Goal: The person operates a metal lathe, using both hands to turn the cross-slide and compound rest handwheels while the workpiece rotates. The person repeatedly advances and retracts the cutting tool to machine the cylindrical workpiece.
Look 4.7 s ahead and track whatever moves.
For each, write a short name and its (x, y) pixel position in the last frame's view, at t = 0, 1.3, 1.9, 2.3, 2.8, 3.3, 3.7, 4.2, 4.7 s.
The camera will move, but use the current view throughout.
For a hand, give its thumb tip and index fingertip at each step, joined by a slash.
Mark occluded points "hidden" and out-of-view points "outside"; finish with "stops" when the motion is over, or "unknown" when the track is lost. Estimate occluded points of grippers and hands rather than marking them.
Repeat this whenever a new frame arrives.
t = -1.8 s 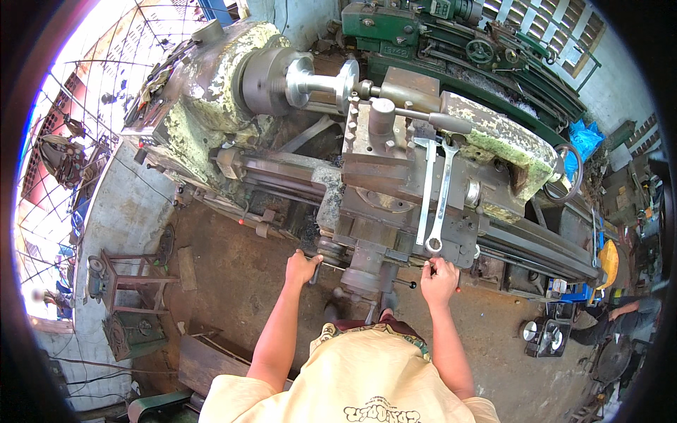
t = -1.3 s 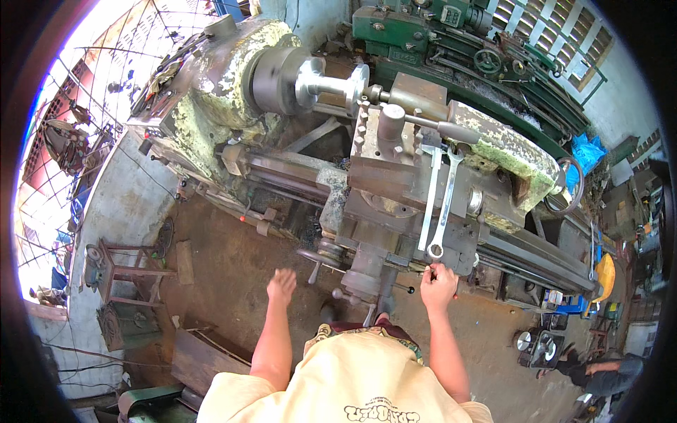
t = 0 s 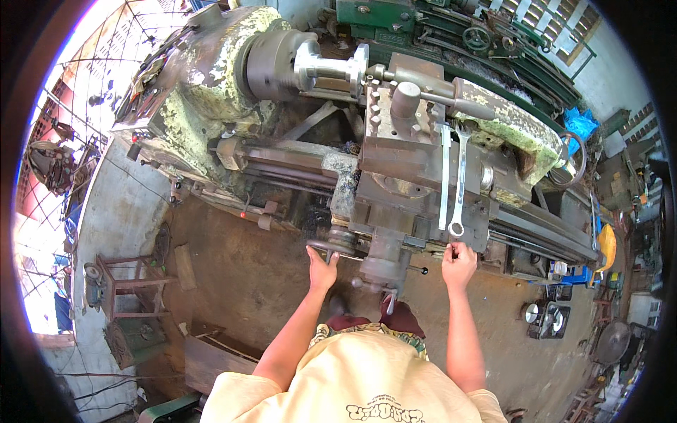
left hand: (337, 254)/(308, 246) (327, 263)/(300, 243) stops

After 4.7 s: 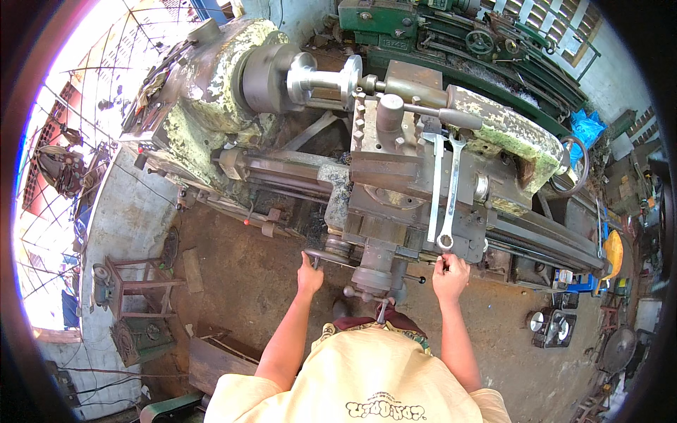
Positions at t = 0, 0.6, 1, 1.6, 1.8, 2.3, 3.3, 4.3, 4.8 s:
left hand: (320, 268)/(300, 251) (322, 273)/(302, 254) (335, 264)/(304, 253) (334, 258)/(303, 253) (333, 258)/(302, 253) (331, 259)/(307, 256) (326, 248)/(306, 257) stops
right hand: (441, 259)/(444, 259) (440, 259)/(444, 259) (440, 259)/(443, 260) (413, 285)/(414, 282) (421, 278)/(419, 281) (425, 274)/(418, 278) (427, 276)/(419, 280) (433, 277)/(425, 281) (460, 275)/(458, 279)

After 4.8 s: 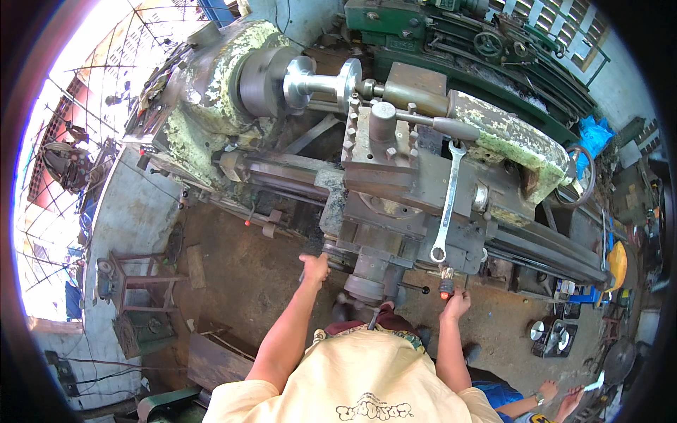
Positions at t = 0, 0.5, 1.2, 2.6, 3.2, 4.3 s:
left hand: (324, 253)/(310, 258) (325, 253)/(312, 257) (324, 253)/(311, 257) (322, 252)/(311, 256) (323, 252)/(305, 255) (351, 269)/(341, 264)
right hand: (458, 285)/(455, 289) (453, 269)/(454, 270) (452, 269)/(454, 270) (454, 269)/(454, 269) (454, 269)/(453, 270) (371, 296)/(379, 283)

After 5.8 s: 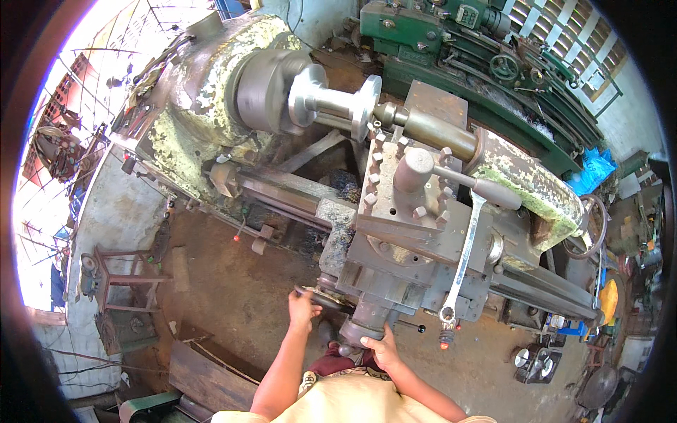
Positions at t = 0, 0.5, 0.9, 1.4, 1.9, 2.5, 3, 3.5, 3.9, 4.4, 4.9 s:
left hand: (308, 291)/(303, 290) (315, 287)/(307, 291) (313, 288)/(304, 288) (308, 291)/(286, 286) (300, 293)/(286, 287) (296, 291)/(286, 287) (300, 288)/(291, 285) (296, 283)/(295, 286) (279, 294)/(284, 301) (296, 340)/(290, 337) (293, 331)/(288, 327)
right hand: (362, 341)/(371, 317) (399, 327)/(397, 323) (422, 323)/(418, 326) (416, 329)/(411, 332) (389, 339)/(389, 340) (444, 342)/(444, 343) (438, 323)/(444, 321) (430, 324)/(435, 320) stops

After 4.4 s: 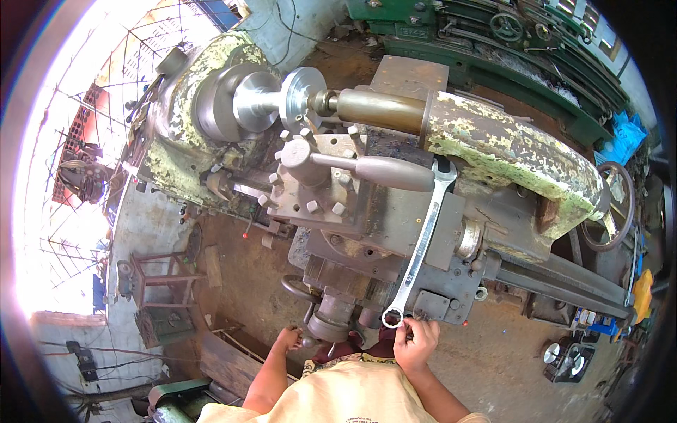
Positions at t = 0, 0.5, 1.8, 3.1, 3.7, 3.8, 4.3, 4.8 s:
red-tipped control lever: (409, 332) (410, 332) (421, 329) (434, 311) (432, 314) stops
left hand: (300, 329)/(297, 326) (297, 320)/(294, 316) (305, 321)/(307, 318) (281, 339)/(287, 338) (293, 331)/(294, 333) (293, 331)/(294, 334) (305, 322)/(306, 325) (299, 318)/(301, 321)
right hand: (403, 325)/(406, 323) (403, 325)/(406, 323) (418, 315)/(421, 314) (437, 299)/(443, 304) (432, 300)/(437, 305) (431, 301)/(436, 305) (427, 303)/(430, 308) (428, 303)/(431, 307)

